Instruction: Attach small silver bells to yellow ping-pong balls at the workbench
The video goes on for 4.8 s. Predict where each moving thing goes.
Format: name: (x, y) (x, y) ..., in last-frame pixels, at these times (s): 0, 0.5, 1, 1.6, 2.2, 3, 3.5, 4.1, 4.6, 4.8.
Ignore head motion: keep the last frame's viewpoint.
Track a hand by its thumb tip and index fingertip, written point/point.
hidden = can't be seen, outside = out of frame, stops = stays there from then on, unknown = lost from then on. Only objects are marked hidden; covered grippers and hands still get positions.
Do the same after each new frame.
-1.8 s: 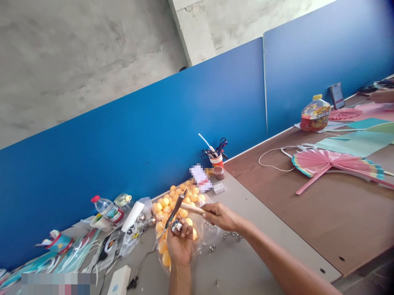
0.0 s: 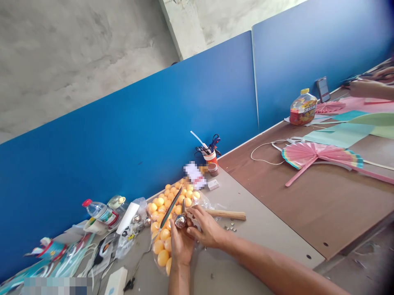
large shiny silver bell: (180, 221) (188, 220) (187, 221) (159, 223) (133, 224) (143, 248) (148, 245) (135, 242) stops
left hand: (174, 216)/(185, 217) (183, 215)/(191, 207) (182, 216)/(189, 211) (154, 221)/(161, 223) (127, 221)/(131, 219) (175, 252)/(177, 245) (145, 246)/(146, 246) (154, 248)/(151, 243) (175, 273)/(169, 261) (177, 270)/(173, 254)
right hand: (190, 229)/(185, 213) (197, 227)/(187, 218) (195, 227)/(188, 217) (193, 222)/(191, 222) (194, 218)/(193, 224) (198, 217)/(195, 222) (197, 217)/(196, 222) (198, 219)/(195, 223) (197, 220)/(195, 225) (198, 221)/(196, 227)

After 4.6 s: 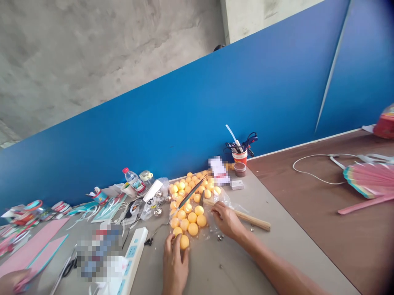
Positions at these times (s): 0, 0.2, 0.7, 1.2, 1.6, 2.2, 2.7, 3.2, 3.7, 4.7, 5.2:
yellow ping-pong ball: hidden hidden hidden (227, 252) (227, 252) (227, 252) (220, 238) (216, 228) (209, 225) (196, 220) (198, 222)
yellow ping-pong ball: hidden hidden hidden hidden (229, 201) (229, 201) (229, 201) hidden hidden (216, 218) (216, 216)
left hand: (186, 247)/(183, 236) (188, 245)/(186, 232) (199, 226)/(197, 216) (204, 218)/(200, 208) (202, 217)/(198, 207) (203, 222)/(205, 212) (235, 250)/(239, 243) (218, 233)/(225, 231) (216, 231)/(223, 228) (191, 215)/(197, 215) (196, 217)/(199, 216)

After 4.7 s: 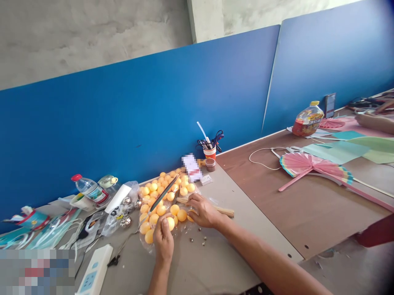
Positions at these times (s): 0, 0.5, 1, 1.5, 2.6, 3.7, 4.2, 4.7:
yellow ping-pong ball: (170, 223) (172, 225) (159, 227) (162, 228) (161, 224) hidden hidden hidden
left hand: (164, 219)/(171, 217) (170, 220)/(173, 218) (154, 223)/(160, 218) (164, 220)/(166, 218) (162, 230)/(166, 227) (166, 231)/(169, 223) (165, 230)/(166, 222) unknown

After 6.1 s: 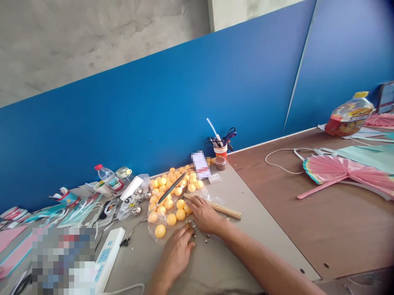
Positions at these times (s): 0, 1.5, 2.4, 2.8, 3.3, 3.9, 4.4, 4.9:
yellow ping-pong ball: (160, 231) (160, 231) (160, 231) (160, 231) (157, 225) (151, 223) (143, 225) (143, 225)
left hand: (190, 242)/(196, 229) (192, 231)/(192, 217) (180, 240)/(184, 229) (177, 236)/(178, 227) (167, 236)/(170, 231) (163, 223)/(166, 217) (168, 218)/(168, 210) (167, 221)/(173, 212)

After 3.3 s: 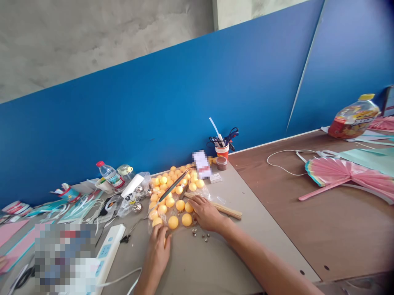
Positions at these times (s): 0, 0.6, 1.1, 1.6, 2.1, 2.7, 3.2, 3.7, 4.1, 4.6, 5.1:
yellow ping-pong ball: (157, 222) (151, 220) (144, 222) stops
yellow ping-pong ball: (173, 222) (173, 222) (173, 222) (173, 222) (183, 241) (211, 266) (207, 253) (175, 225) (174, 189) (183, 191) (178, 191)
yellow ping-pong ball: (187, 220) (187, 220) (187, 220) (187, 220) (187, 220) (187, 220) (187, 220) (187, 220) (187, 220) (178, 211) (162, 223)
left hand: (167, 233)/(170, 228) (164, 221)/(167, 215) (168, 216)/(168, 208) (167, 219)/(173, 211) (173, 232)/(180, 226) (182, 236)/(185, 224) (203, 261)/(213, 253) (171, 230)/(177, 220) (173, 194)/(174, 185) (180, 195)/(183, 188) (179, 195)/(180, 186)

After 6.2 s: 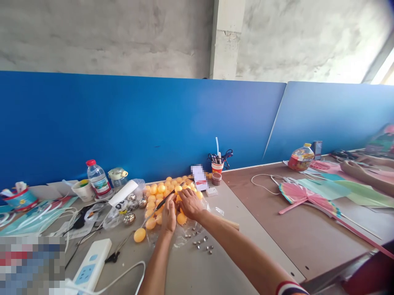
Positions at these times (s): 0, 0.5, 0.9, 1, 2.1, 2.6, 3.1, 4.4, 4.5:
left hand: (171, 200)/(175, 193) (176, 200)/(178, 195) (177, 202)/(180, 196) (178, 202)/(180, 196) (184, 206)/(186, 201) (181, 207)/(183, 200) (177, 202)/(179, 195) (159, 200)/(162, 197) (159, 200)/(162, 197)
right hand: (179, 202)/(177, 195) (188, 209)/(183, 204) unknown

